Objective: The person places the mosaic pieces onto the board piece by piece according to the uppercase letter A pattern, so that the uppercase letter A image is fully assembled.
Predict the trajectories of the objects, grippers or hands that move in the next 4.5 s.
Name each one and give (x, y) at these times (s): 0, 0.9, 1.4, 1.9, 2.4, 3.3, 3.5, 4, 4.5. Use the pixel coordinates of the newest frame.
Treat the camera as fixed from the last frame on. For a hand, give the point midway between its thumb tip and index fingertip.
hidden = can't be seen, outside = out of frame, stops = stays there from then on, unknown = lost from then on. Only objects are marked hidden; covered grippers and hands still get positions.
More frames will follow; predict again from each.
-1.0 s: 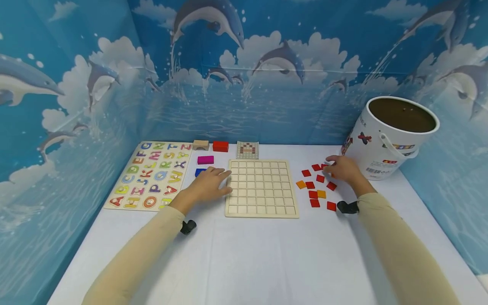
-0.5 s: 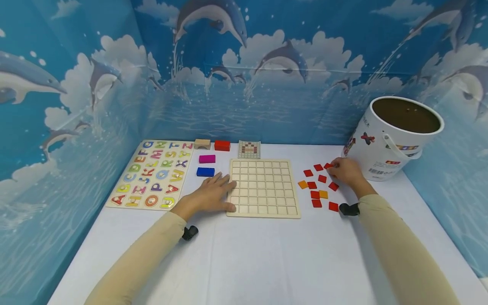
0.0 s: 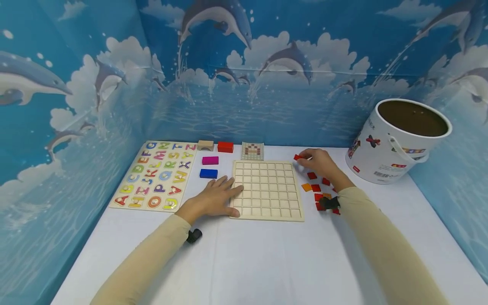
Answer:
red square mosaic tile: (297, 158) (263, 165) stops
red square mosaic tile: (322, 169) (322, 169) (322, 169) (322, 169) (322, 168) (276, 168) (273, 171) stops
right hand: (305, 159) (271, 166) (318, 159) (329, 170) (329, 168) (283, 166) (280, 171) (279, 172) (300, 164)

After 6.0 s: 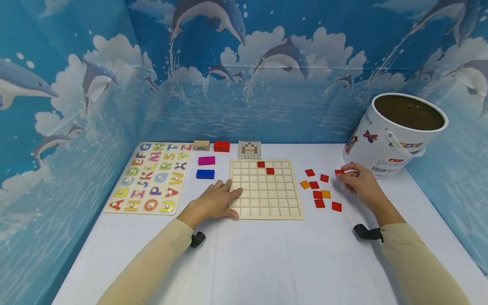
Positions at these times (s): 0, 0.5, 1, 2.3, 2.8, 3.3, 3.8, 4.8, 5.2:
red square mosaic tile: (339, 172) (302, 163) (279, 177) stops
red square mosaic tile: (336, 207) (336, 207) (336, 207) (336, 207) (336, 205) (341, 199) (306, 177) (281, 184) (280, 185)
right hand: (344, 171) (311, 162) (287, 178) (340, 189) (342, 207) (342, 199) (312, 176) (290, 185) (290, 188)

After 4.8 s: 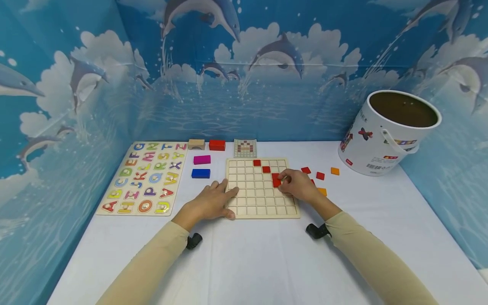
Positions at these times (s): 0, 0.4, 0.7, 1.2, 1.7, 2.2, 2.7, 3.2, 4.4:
red square mosaic tile: (320, 175) (320, 175) (321, 175) (321, 174) (323, 173) (316, 168) (292, 178) (280, 192) (279, 193)
right hand: (286, 183) (287, 187) (313, 167) (327, 175) (328, 175) (321, 168) (300, 179) (288, 193) (316, 169)

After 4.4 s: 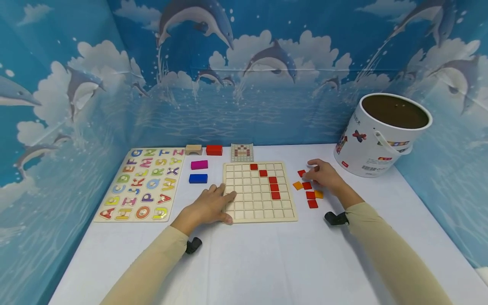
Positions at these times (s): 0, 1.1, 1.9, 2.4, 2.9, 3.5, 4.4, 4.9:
red square mosaic tile: (302, 173) (300, 170) (246, 172) stops
red square mosaic tile: (307, 186) (307, 186) (307, 186) (307, 186) (307, 186) (306, 184) (307, 176) (308, 172)
right hand: (312, 171) (307, 170) (253, 173) (268, 169) (320, 179) (312, 186) (312, 178) (312, 174)

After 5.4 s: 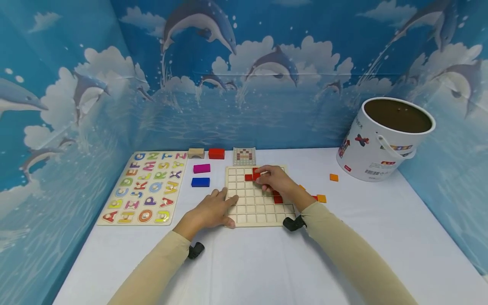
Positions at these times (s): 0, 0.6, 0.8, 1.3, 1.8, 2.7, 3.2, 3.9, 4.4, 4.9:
red square mosaic tile: (256, 176) (240, 184) stops
red square mosaic tile: (314, 197) (314, 197) (314, 197) (314, 197) (312, 199) (319, 176) (276, 173) (241, 191) stops
right hand: (264, 175) (248, 185) (255, 181) (320, 190) (320, 195) (323, 173) (284, 172) (249, 193) (285, 185) (321, 203)

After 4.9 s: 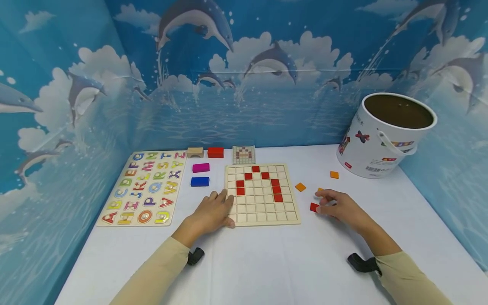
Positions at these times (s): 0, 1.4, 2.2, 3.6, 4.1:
red square mosaic tile: (314, 208) (302, 182) (242, 198) stops
right hand: (321, 201) (309, 182) (249, 199) (341, 173) (342, 174)

